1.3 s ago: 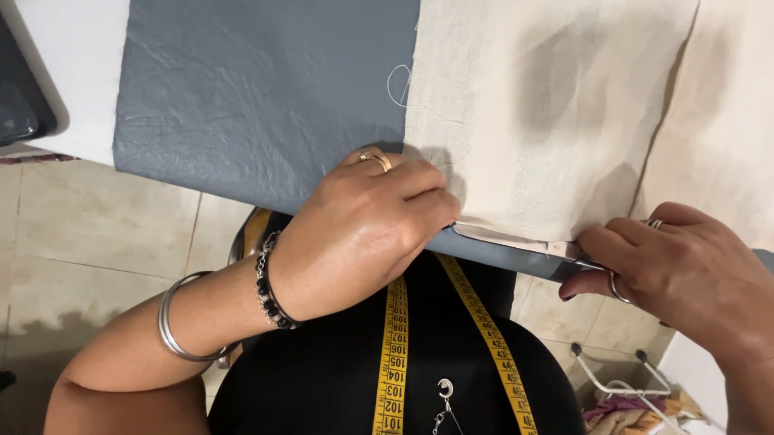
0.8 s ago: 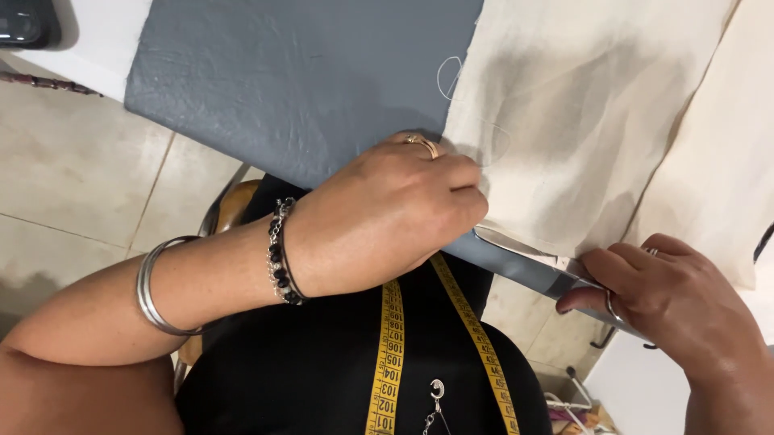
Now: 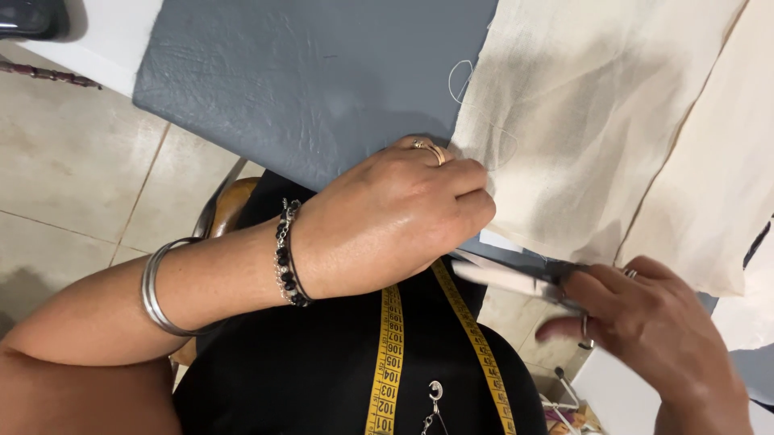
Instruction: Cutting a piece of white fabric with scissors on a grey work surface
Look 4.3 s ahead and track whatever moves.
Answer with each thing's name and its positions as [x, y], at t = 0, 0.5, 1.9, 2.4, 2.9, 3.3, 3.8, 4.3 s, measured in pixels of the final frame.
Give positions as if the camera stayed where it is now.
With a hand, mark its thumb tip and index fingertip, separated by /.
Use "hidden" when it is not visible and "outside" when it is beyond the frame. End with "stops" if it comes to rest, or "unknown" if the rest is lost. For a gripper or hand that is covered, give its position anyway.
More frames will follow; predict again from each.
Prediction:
metal scissors: [543, 288] [537, 279] [520, 273] [513, 283] [508, 272] [509, 272] [504, 269] [495, 273]
left hand: [443, 194]/[449, 223] [460, 194]/[450, 224] [499, 211]/[495, 234] [494, 215]/[492, 232] [493, 221]/[485, 232] [493, 212]/[489, 224] stops
right hand: [540, 330]/[583, 303] [532, 330]/[578, 303] [523, 325]/[554, 282] [513, 328]/[543, 282] [503, 318]/[548, 281] [506, 310]/[547, 284] [505, 329]/[542, 293] [502, 317]/[534, 288]

